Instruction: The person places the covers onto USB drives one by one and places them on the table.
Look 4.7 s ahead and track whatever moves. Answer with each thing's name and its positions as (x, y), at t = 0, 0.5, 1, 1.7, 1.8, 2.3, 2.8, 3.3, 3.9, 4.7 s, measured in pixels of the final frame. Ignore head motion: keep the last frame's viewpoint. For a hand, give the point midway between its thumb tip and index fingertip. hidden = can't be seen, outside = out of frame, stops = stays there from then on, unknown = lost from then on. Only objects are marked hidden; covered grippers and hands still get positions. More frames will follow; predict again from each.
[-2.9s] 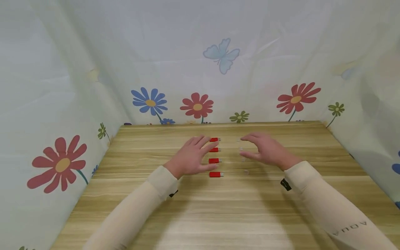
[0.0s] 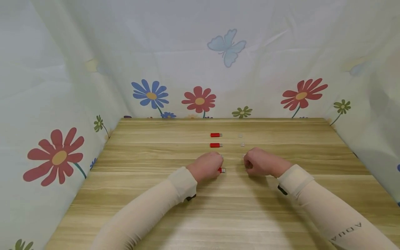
red USB drive: (220, 170) (220, 171) (219, 170) (218, 168) (217, 167) (217, 166) (217, 164) (216, 163) (217, 163) (220, 163)
right hand: (250, 168) (250, 169) (251, 167) (249, 166) (248, 165) (250, 162) (247, 162) (246, 162) stops

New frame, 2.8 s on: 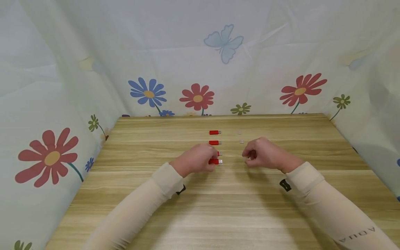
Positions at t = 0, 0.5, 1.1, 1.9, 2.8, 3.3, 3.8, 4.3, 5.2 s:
red USB drive: (215, 162) (214, 161) (215, 160) (218, 160) (221, 161) stops
clear plastic USB cover: (246, 159) (244, 159) (242, 158) (241, 159) (235, 161) (234, 161) stops
left hand: (217, 164) (217, 163) (218, 162) (222, 163) (225, 164) stops
right hand: (246, 159) (244, 160) (243, 160) (242, 161) (236, 163) (235, 164) stops

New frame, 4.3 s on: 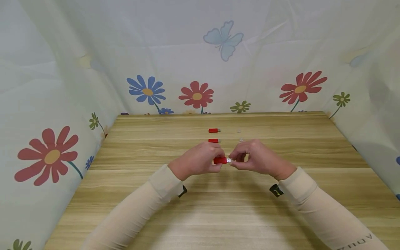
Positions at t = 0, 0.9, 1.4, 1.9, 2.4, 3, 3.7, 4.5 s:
red USB drive: (221, 160) (222, 160) (220, 159) (219, 161) (217, 164) (216, 167) stops
clear plastic USB cover: (231, 160) (230, 160) (228, 160) (225, 161) (223, 165) (222, 168) stops
left hand: (225, 163) (225, 164) (224, 162) (220, 163) (218, 167) stops
right hand: (232, 163) (230, 164) (228, 162) (226, 163) (224, 165) (223, 167) stops

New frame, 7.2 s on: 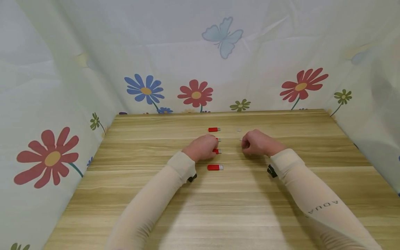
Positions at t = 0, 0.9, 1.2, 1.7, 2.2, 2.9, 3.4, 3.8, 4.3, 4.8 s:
clear plastic USB cover: hidden hidden hidden hidden hidden (238, 147) (236, 148) (233, 150) (230, 151) (227, 152)
right hand: (247, 149) (247, 150) (246, 149) (245, 148) (241, 147) (239, 146) (237, 149) (235, 150) (231, 152) (229, 153)

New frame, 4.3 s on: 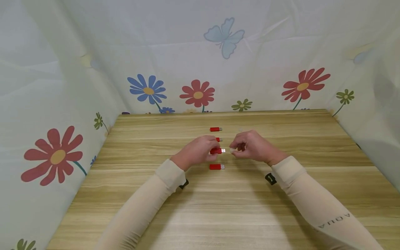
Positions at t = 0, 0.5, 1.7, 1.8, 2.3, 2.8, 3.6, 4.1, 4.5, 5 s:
right hand: (233, 151) (231, 153) (230, 152) (229, 152) (229, 153) (229, 153) (228, 153) (227, 153) stops

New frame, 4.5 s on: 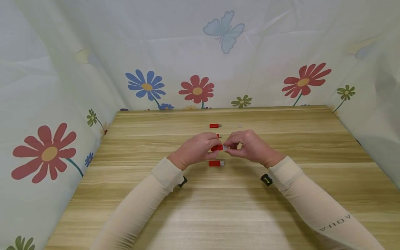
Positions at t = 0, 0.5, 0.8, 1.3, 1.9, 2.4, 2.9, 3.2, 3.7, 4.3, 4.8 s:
clear plastic USB cover: (226, 147) (224, 147) (223, 147) (221, 149) (222, 152) stops

